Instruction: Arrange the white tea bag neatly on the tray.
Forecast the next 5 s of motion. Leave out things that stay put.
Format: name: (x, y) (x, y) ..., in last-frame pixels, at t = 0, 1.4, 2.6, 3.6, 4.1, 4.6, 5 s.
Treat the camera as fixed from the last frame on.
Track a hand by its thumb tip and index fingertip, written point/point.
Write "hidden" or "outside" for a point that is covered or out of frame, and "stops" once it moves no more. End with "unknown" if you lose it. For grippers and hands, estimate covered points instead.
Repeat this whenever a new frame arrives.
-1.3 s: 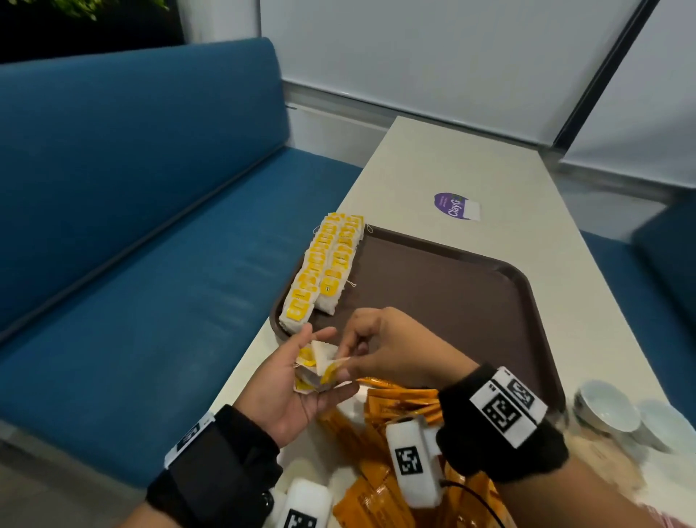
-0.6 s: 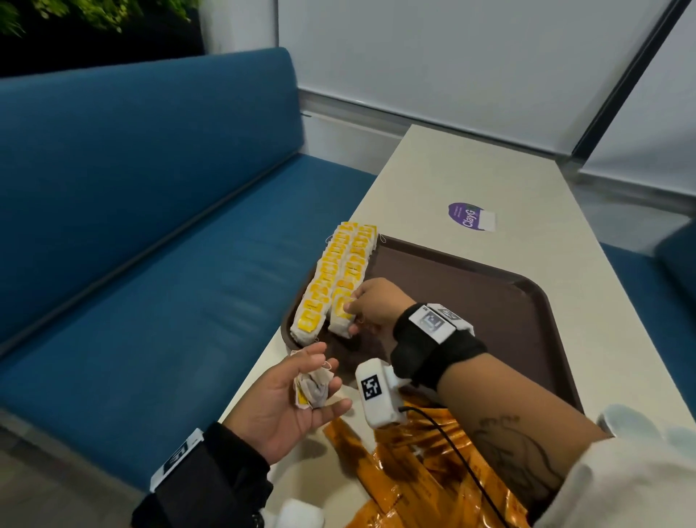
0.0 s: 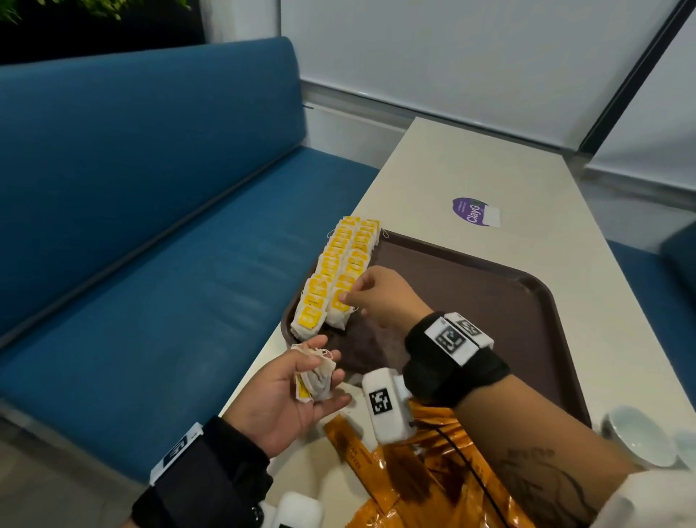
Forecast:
white tea bag with yellow tag: (340, 309) (361, 314) (335, 311) hidden hidden hidden hidden
white tea bag with yellow tag: hidden (313, 389) (329, 375) (331, 323) (332, 319) (332, 314) hidden
white tea bag with yellow tag: (313, 376) (322, 378) (311, 370) (297, 360) (315, 345) (347, 333) (332, 332)
left hand: (324, 360)/(336, 335) (332, 364)/(344, 350) (327, 378)/(353, 358) (297, 363)/(303, 360) (313, 354)/(310, 341) (303, 343)/(306, 321) (309, 346)/(311, 326)
right hand: (337, 295)/(352, 296) (361, 309)/(365, 310) (320, 395)/(313, 358) (333, 310)/(336, 314) (312, 316)/(327, 320) (350, 335)/(350, 336) (338, 320)/(351, 319)

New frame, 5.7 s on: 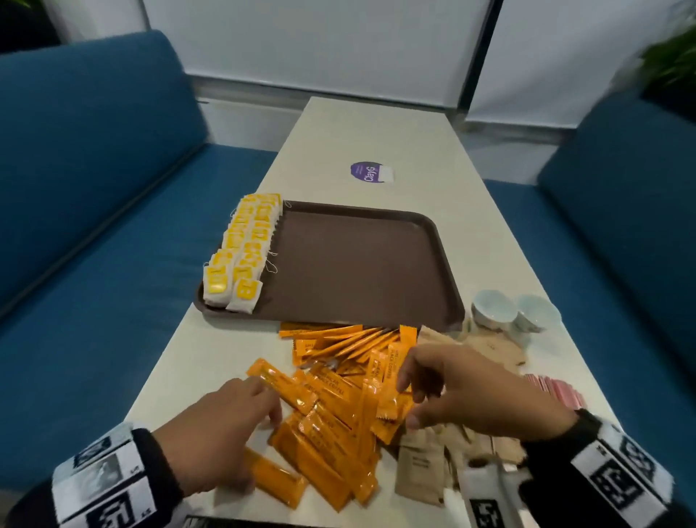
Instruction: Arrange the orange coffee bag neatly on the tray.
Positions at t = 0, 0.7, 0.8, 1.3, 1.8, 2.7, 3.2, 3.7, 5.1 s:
bunch of orange coffee sachets: (321, 435) (302, 418) (300, 416) (304, 400) (337, 335) (316, 334) (315, 317) (316, 326) (338, 341)
left hand: (269, 475)/(296, 415) (269, 442)/(271, 424) (266, 422)/(286, 395) (279, 403)/(283, 390) (326, 316)/(340, 316) (331, 308)/(337, 319) (329, 288)/(328, 297) (342, 312)/(334, 311) (372, 308)/(365, 307)
right hand: (400, 422)/(397, 393) (332, 448)/(332, 407) (336, 441)/(333, 405) (342, 419)/(336, 395) (333, 321)/(333, 325) (362, 443)/(351, 441) (358, 328)/(361, 320) (370, 352)/(404, 335) (350, 324)/(360, 318)

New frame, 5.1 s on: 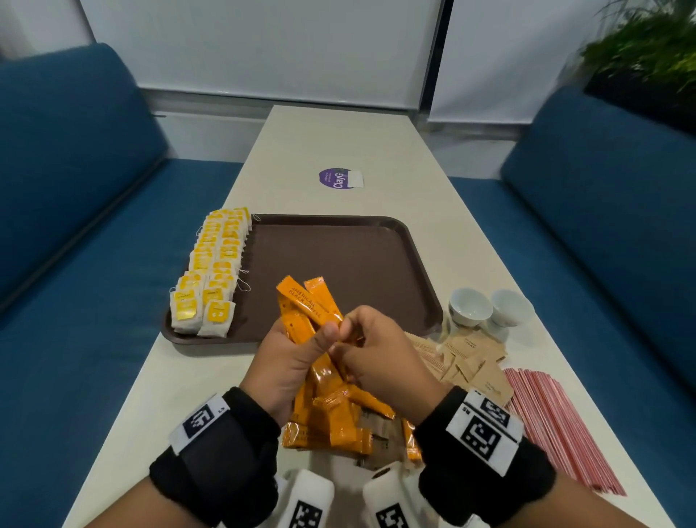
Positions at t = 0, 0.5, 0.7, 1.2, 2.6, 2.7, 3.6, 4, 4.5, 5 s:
bunch of orange coffee sachets: (318, 359) (317, 365) (316, 369) (291, 363) (218, 304) (218, 305) (223, 308) (193, 309) (185, 313) (192, 313)
orange coffee sachet: (307, 304) (297, 311) (301, 313) (276, 319) (273, 222) stops
orange coffee sachet: hidden hidden hidden hidden (233, 288) (232, 289) (237, 288) (262, 242) (267, 222) (269, 223)
left hand: (348, 324)/(343, 321) (335, 325)/(355, 329) (335, 330)/(346, 332) (311, 342)/(314, 322) (239, 300)/(226, 291) (238, 300)/(225, 293) (256, 303)/(237, 286) (218, 285)/(222, 283) (207, 289)/(216, 290) (213, 294)/(220, 292)
right hand: (329, 340)/(338, 334) (321, 343)/(326, 342) (330, 341)/(336, 338) (312, 322)/(316, 328) (289, 220)/(295, 223) (292, 219)/(295, 221) (241, 277)/(228, 243) (283, 230)/(278, 223) (289, 228)/(287, 220) (293, 224)/(290, 219)

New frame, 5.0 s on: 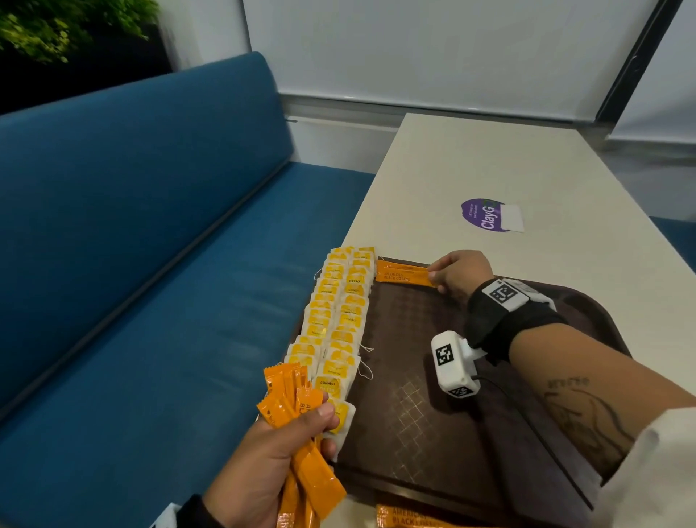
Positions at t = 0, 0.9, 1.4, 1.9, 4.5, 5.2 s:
bunch of orange coffee sachets: (300, 433) (315, 439) (326, 452) outside (298, 453) (324, 457)
orange coffee sachet: hidden hidden outside (432, 496) (403, 284) (404, 285)
left hand: (334, 415)/(339, 395) (349, 411)/(358, 398) (348, 412)/(368, 398) (414, 516)/(423, 469) (348, 479)/(357, 441) (356, 427)/(372, 411)
right hand: (431, 280)/(430, 276) (431, 301)/(442, 295) outside/(386, 474) (478, 481)/(467, 488) (434, 282)/(443, 280) (355, 492)/(365, 474)

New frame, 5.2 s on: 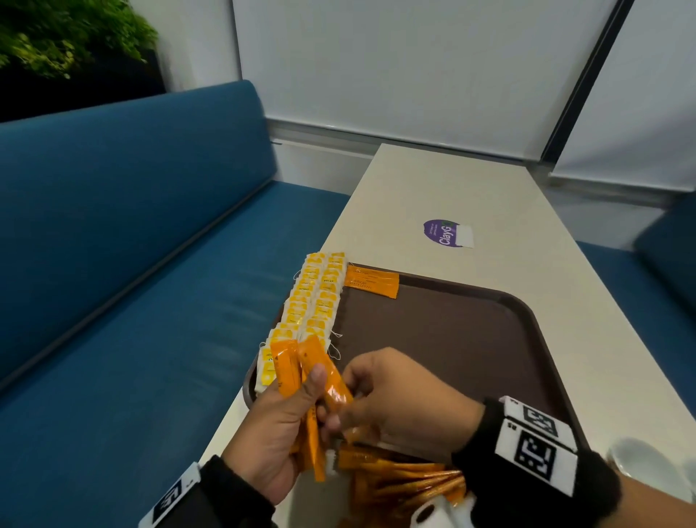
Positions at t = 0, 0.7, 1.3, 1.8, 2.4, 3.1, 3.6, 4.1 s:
bunch of orange coffee sachets: (298, 397) (307, 402) (293, 395) (277, 400) (288, 401) (289, 394) (286, 388) (290, 394)
orange coffee sachet: (327, 378) (347, 386) (385, 287) (368, 289) stops
orange coffee sachet: hidden hidden hidden hidden (295, 407) (313, 406) (329, 348) (379, 284)
left hand: (323, 370)/(337, 369) (371, 419)/(345, 375) (322, 374)/(334, 365) (307, 385)/(319, 372) (316, 401)/(328, 379) (322, 383)/(332, 363) (313, 363)/(318, 355) (308, 359)/(324, 366)
right hand: (321, 418)/(329, 409) (375, 336)/(347, 329) (416, 292)/(410, 286) (393, 281)/(393, 282) (389, 287)/(393, 287) (319, 382)/(338, 367) (357, 366)/(359, 362) (403, 292)/(402, 292)

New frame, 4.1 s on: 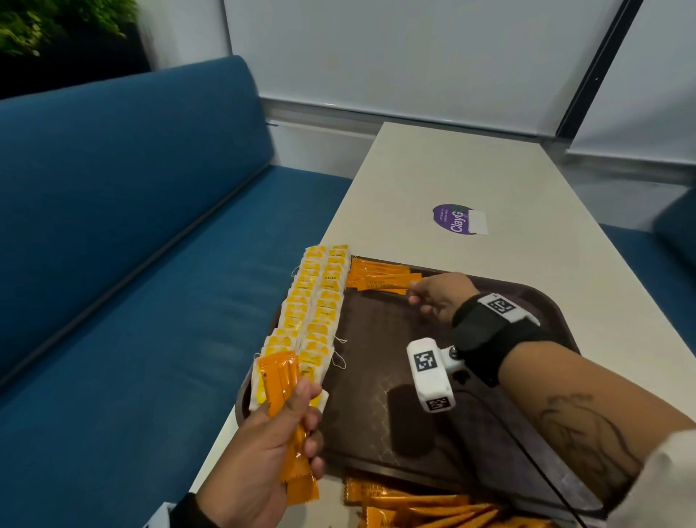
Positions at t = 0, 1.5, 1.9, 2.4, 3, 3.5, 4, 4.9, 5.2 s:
bunch of orange coffee sachets: (288, 422) (310, 453) (333, 456) (316, 466) (275, 448) (284, 439) (291, 437) (297, 443) (303, 449)
orange coffee sachet: (388, 282) (372, 294) stops
orange coffee sachet: hidden hidden (349, 446) (393, 405) (369, 423) (406, 304) (384, 299) (374, 300) (375, 300)
left hand: (307, 382)/(327, 384) (330, 415)/(349, 408) (368, 443)/(372, 405) (336, 412)/(357, 408) (329, 425)/(329, 402) (293, 384)/(321, 387) (298, 392)/(325, 389) (307, 397)/(328, 395) (313, 401)/(335, 399)
right hand: (414, 288)/(413, 289) (386, 371)/(387, 373) (345, 507)/(361, 483) (429, 432)/(428, 429) (418, 439)/(432, 421) (439, 309)/(439, 301) (408, 306)/(408, 301) (392, 291)/(405, 290) (393, 299)/(398, 289)

